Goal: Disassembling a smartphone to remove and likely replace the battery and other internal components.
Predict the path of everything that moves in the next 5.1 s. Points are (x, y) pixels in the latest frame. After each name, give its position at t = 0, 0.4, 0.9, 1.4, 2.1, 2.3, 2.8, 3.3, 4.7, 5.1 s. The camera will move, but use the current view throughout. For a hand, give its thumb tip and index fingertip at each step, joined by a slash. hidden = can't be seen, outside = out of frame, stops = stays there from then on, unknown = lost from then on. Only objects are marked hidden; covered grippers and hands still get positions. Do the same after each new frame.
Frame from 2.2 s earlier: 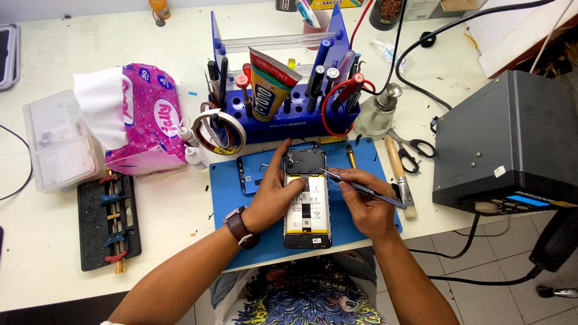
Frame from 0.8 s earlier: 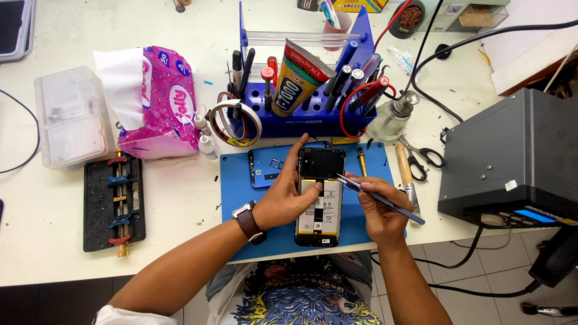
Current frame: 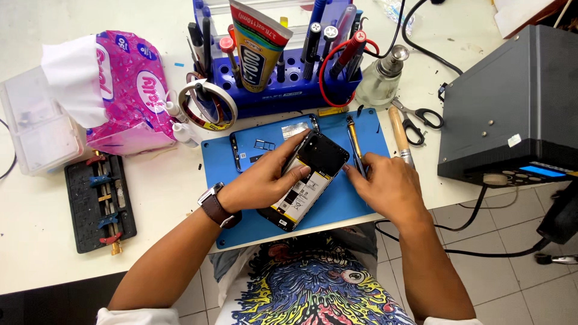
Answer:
opened smartphone: (304, 182) (300, 181) (295, 196) (301, 196) stops
blue tweezers: (358, 161) (352, 160) (346, 152) stops
gold screwdriver: (353, 139) (353, 139) (354, 137) (348, 154) (323, 180) (323, 178) (323, 174) (314, 183) (320, 182) (325, 183)
black motherboard cover plate: (323, 154) (320, 154) (320, 175) (325, 178) (321, 173) (319, 173) (319, 174) (320, 168) (317, 170) (317, 177)
left hand: (305, 169)/(314, 131) (302, 167)/(311, 128) (306, 183)/(315, 153) (318, 211)/(313, 161) (315, 211)/(312, 163) (314, 211)/(310, 165) (313, 210)/(312, 162) (314, 215)/(311, 173) stops
right hand: (352, 167)/(363, 170) (347, 169)/(358, 171) (356, 153)/(359, 144) (342, 169)/(382, 114) (323, 191)/(322, 171) (322, 190)/(323, 171) (326, 182)/(324, 164) (319, 188)/(308, 172) (322, 192)/(314, 175) (333, 189)/(323, 174)

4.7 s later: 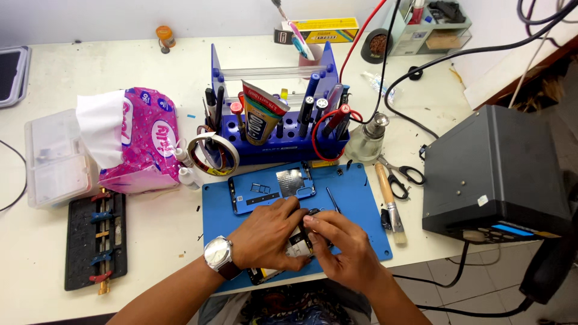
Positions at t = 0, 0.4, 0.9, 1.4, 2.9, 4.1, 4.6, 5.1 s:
gold screwdriver: (310, 227) (315, 230) (312, 232) (315, 227) (312, 229) (344, 203) (328, 207) (313, 214)
black motherboard cover plate: (310, 217) (309, 224) (312, 218) (309, 227) (308, 227) (318, 230) (317, 231) (309, 230)
left hand: (305, 261)/(303, 221) (307, 262)/(303, 218) (304, 260)/(305, 214) (306, 260)/(304, 215) (304, 261)/(302, 216) (306, 225)/(305, 224) (301, 222)/(302, 221) (297, 235)/(293, 227)
right hand: (312, 238)/(305, 221) (323, 236)/(314, 220) (315, 238)/(308, 222) (319, 230)/(309, 209) (310, 237)/(304, 213) (348, 206)/(362, 177) (328, 211)/(337, 185) (312, 219)/(313, 198)

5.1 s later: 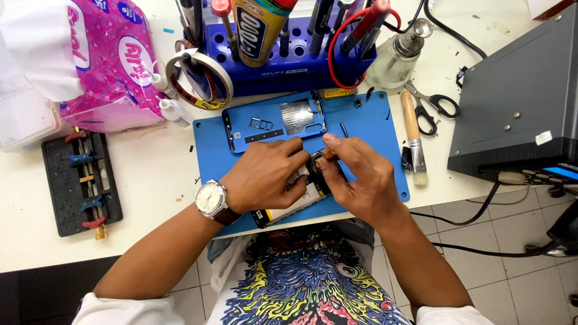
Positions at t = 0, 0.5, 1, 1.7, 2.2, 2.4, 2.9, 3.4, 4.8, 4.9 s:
gold screwdriver: (326, 155) (318, 158) (328, 157) (318, 157) (314, 161) (314, 154) (322, 157) (319, 155) (354, 143) (359, 142)
left hand: (305, 178)/(300, 168) (303, 181)/(297, 164) (304, 182)/(298, 164) (304, 183)/(299, 162) (306, 184)/(299, 165) (307, 183)/(299, 164) (305, 182)/(298, 164) (307, 181)/(299, 164) (311, 171)/(309, 164) (311, 168)/(310, 166)
right hand: (323, 160)/(326, 136) (313, 166)/(308, 146) (324, 161)/(319, 141) (318, 161)/(308, 141) (317, 165)/(307, 150) (319, 163)/(309, 143) (322, 165)/(314, 139) (316, 166)/(311, 138) (353, 147)/(371, 114) (360, 143)/(382, 109)

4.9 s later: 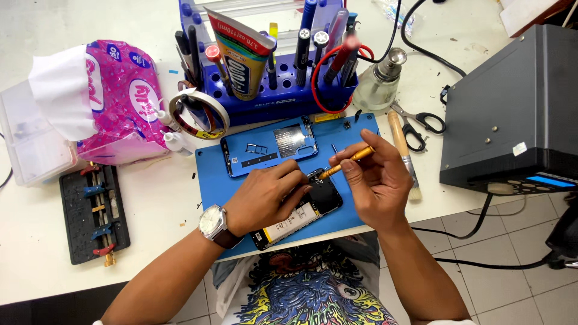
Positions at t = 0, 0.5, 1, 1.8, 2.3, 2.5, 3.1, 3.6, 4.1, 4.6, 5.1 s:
gold screwdriver: (346, 162) (358, 156) (348, 162) (337, 170) (338, 172) (341, 170) (342, 170) (334, 173) (338, 169) (331, 173) (334, 173)
left hand: (305, 189)/(304, 187) (314, 194)/(314, 177) (320, 209)/(317, 175) (318, 209)/(315, 175) (320, 208)/(315, 173) (318, 209)/(311, 171) (318, 210)/(309, 162) stops
right hand: (348, 164)/(364, 132) (356, 154)/(375, 124) (344, 161)/(356, 135) (338, 167)/(329, 154) (335, 178)/(328, 159) (340, 173)/(331, 155) (337, 173)/(332, 155) (334, 172)/(321, 159) (332, 172)/(325, 155) (332, 171)/(320, 156) (336, 167)/(326, 148)

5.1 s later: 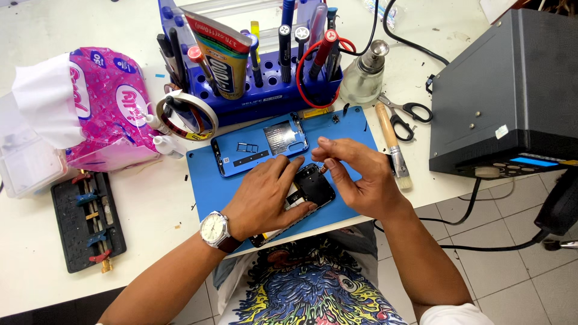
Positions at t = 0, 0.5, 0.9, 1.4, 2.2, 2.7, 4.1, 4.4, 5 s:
blue tweezers: (325, 141) (325, 141) (325, 141) (325, 141) (325, 141) (325, 141) (325, 141) (325, 141) (344, 164)
gold screwdriver: (324, 166) (329, 162) (337, 154) (330, 148) (331, 153) (340, 158) (367, 144) (363, 157) (344, 170)
left hand: (313, 204)/(304, 158) (308, 197)/(304, 166) (308, 197)/(304, 166) (308, 197)/(304, 167) (307, 196)/(304, 167) (307, 195)/(304, 167) (315, 209)/(304, 165) (315, 208)/(305, 166) (312, 217)/(295, 172)
right hand: (326, 160)/(315, 142) (333, 156)/(327, 136) (342, 143)/(345, 119) (332, 135)/(337, 116) (332, 138)/(338, 123) (351, 148)/(351, 137) (376, 147)/(380, 144) (370, 165)/(370, 163) (350, 172)/(356, 167)

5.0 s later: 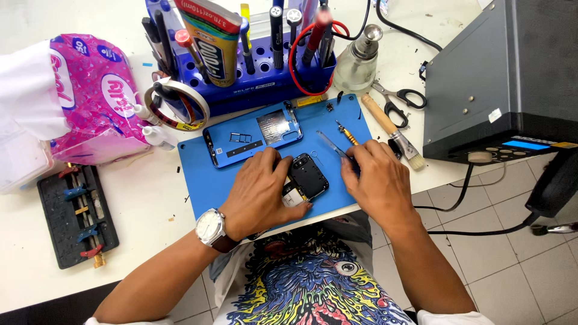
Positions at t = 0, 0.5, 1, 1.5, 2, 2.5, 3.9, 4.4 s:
opened smartphone: (291, 195) (283, 186) (279, 183) (277, 184) (276, 186) (280, 189) (281, 193) (276, 190)
blue tweezers: (338, 151) (319, 176) (258, 230) (235, 251) (235, 256) (236, 259) (319, 176) (274, 103)
black motherboard cover plate: (308, 176) (301, 160) (294, 149) (291, 148) (289, 148) (295, 153) (317, 132) (274, 126)
left hand: (307, 206)/(289, 161) (302, 192)/(283, 130) (300, 182)/(273, 125) (300, 180)/(270, 126) (300, 181)/(268, 127) (303, 190)/(273, 130) (300, 201)/(280, 143) (290, 207)/(286, 150)
right hand: (344, 160)/(350, 156) (340, 165)/(344, 154) (315, 183)/(316, 177) (314, 182)/(313, 178) (311, 188)/(310, 183) (316, 192)/(314, 178) (371, 140)/(361, 138) (299, 98)/(300, 113)

